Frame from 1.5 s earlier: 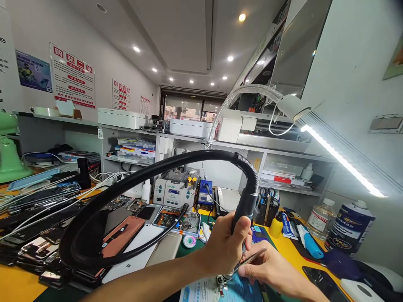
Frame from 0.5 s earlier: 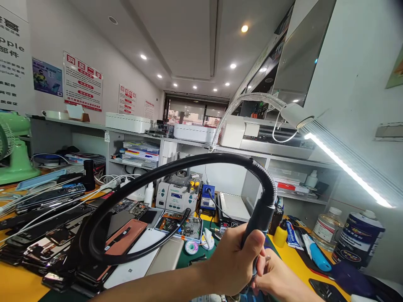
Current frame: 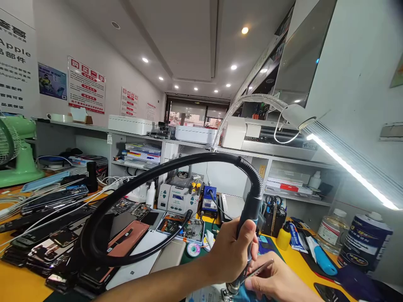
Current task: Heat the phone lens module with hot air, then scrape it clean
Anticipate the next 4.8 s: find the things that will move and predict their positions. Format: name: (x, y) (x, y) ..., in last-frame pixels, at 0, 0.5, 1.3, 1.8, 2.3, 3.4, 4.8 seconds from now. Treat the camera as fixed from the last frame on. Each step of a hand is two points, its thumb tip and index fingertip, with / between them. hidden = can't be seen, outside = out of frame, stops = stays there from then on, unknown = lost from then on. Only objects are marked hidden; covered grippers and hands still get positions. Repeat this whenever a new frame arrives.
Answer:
hot air gun with black hose: (248, 221) (250, 221) (249, 220) (257, 226) (247, 217) (251, 227) (252, 224)
metal tweezers: (258, 271) (257, 271) (258, 271) (268, 263) (259, 270) (259, 267) (257, 270)
left hand: (256, 222)/(262, 246) (256, 221)/(260, 243) (253, 217)/(257, 245) (258, 226)/(263, 255) (250, 214)/(255, 241) (257, 222)/(259, 252) (262, 231)/(266, 247)
right hand: (243, 286)/(246, 277) (243, 288)/(243, 279) (244, 286)/(239, 279) (244, 292)/(252, 285) (244, 288)/(242, 282) (243, 289)/(248, 291) (243, 288)/(250, 293)

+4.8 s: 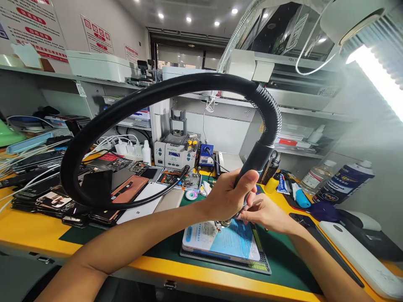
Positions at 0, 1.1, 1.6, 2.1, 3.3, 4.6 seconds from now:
hot air gun with black hose: (250, 172) (248, 170) (257, 180) (250, 174) (259, 182) (254, 180)
left hand: (261, 176)/(261, 190) (259, 181)/(257, 189) (269, 193)/(262, 201) (261, 186)/(258, 187) (271, 196)/(262, 203) (263, 192)/(258, 194)

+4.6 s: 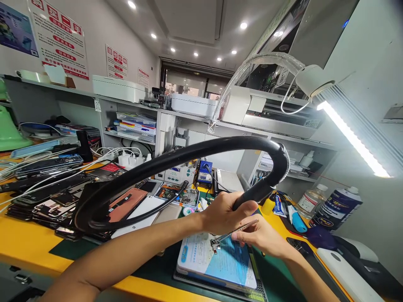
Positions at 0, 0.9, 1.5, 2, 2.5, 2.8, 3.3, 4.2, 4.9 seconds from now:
hot air gun with black hose: (249, 199) (244, 191) (250, 195) (244, 192) (248, 195) (246, 191) (249, 194) (245, 192) (245, 191)
metal tweezers: (239, 229) (238, 229) (251, 224) (238, 229) (249, 225) (238, 229) (245, 227) (238, 230) (238, 229)
left hand: (257, 211)/(253, 213) (253, 204)/(252, 202) (259, 209)/(257, 212) (253, 203)/(253, 202) (259, 209)/(257, 209) (254, 203)/(253, 206) (257, 209)/(256, 207) (255, 206)/(255, 204) (255, 206)/(254, 204)
right hand: (230, 238)/(233, 240) (230, 237)/(229, 236) (229, 240)/(235, 242) (230, 238)/(227, 234) (231, 241)/(234, 241) (230, 238)/(228, 235) (230, 240)/(233, 242) (230, 240)/(228, 235) (230, 238)/(227, 234)

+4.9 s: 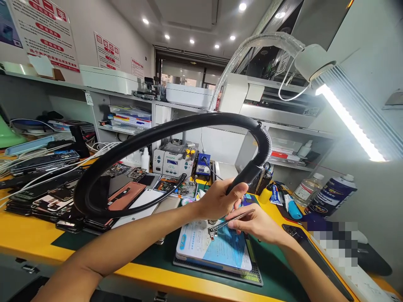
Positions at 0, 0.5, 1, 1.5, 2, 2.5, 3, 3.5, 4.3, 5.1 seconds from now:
hot air gun with black hose: (241, 181) (244, 186) (242, 182) (242, 182) (242, 182) (242, 183) (243, 182) (242, 181) (243, 181) (230, 177)
metal tweezers: (235, 218) (242, 215) (235, 218) stops
right hand: (226, 226)/(224, 223) (227, 228)/(232, 230) (226, 226)/(223, 222) (227, 227)/(227, 225) (226, 226)/(225, 223) (225, 224)/(228, 226) (226, 227)/(227, 226) (225, 226)/(227, 226) (222, 225)/(228, 229) (224, 225)/(221, 225)

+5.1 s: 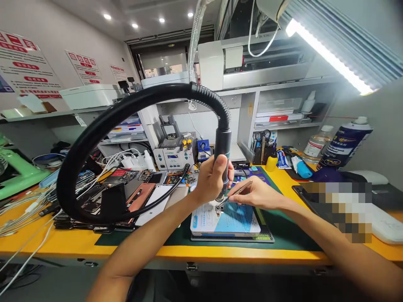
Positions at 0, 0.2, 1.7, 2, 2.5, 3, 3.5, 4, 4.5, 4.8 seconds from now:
hot air gun with black hose: (222, 156) (215, 160) (211, 160) (212, 160) (211, 160) (210, 160) stops
left hand: (232, 163)/(237, 165) (227, 163)/(231, 163) (210, 158)/(225, 173) (219, 160)/(225, 170) (219, 161)/(225, 169) (218, 162)/(224, 168) (216, 163)/(223, 167) (218, 163)/(222, 162) (219, 163)/(223, 162) (215, 162)/(222, 166)

